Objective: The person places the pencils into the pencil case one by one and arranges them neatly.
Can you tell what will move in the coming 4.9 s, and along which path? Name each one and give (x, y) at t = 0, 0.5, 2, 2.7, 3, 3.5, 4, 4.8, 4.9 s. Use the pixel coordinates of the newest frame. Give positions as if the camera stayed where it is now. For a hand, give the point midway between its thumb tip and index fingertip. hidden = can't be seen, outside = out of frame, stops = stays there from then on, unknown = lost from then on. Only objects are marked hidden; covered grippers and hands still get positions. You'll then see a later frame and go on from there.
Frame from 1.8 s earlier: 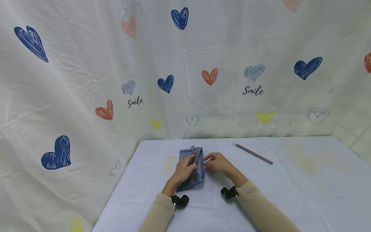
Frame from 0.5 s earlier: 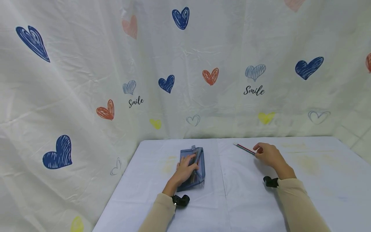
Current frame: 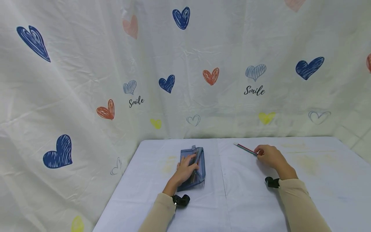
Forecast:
teal pencil: (253, 153) (252, 154) (245, 155) (230, 158) (224, 161) (216, 165) (212, 165) (206, 166) (206, 166)
right hand: (263, 156) (264, 157) (255, 159) (240, 162) (234, 165) (226, 169) (219, 168) (212, 167) (211, 166)

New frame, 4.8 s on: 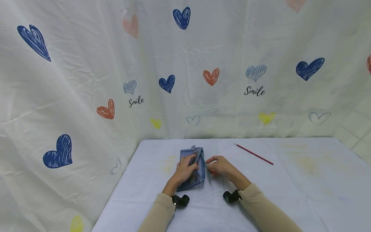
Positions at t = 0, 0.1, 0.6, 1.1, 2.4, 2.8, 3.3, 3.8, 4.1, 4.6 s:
right hand: (212, 167) (211, 166) (207, 166) (206, 166) (237, 159) (250, 157) (263, 154) (268, 158) (269, 159) (269, 162)

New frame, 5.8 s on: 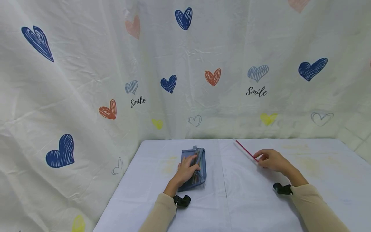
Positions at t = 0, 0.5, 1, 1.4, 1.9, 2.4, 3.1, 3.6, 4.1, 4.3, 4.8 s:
red pencil: (250, 155) (244, 154) (235, 159) (226, 163) (222, 165) (218, 166) (213, 168) (204, 165) (204, 166) (203, 167) hidden
right hand: (262, 162) (255, 161) (247, 165) (238, 169) (230, 171) (225, 172) (216, 170) (209, 169) (207, 168) (207, 170) (207, 172)

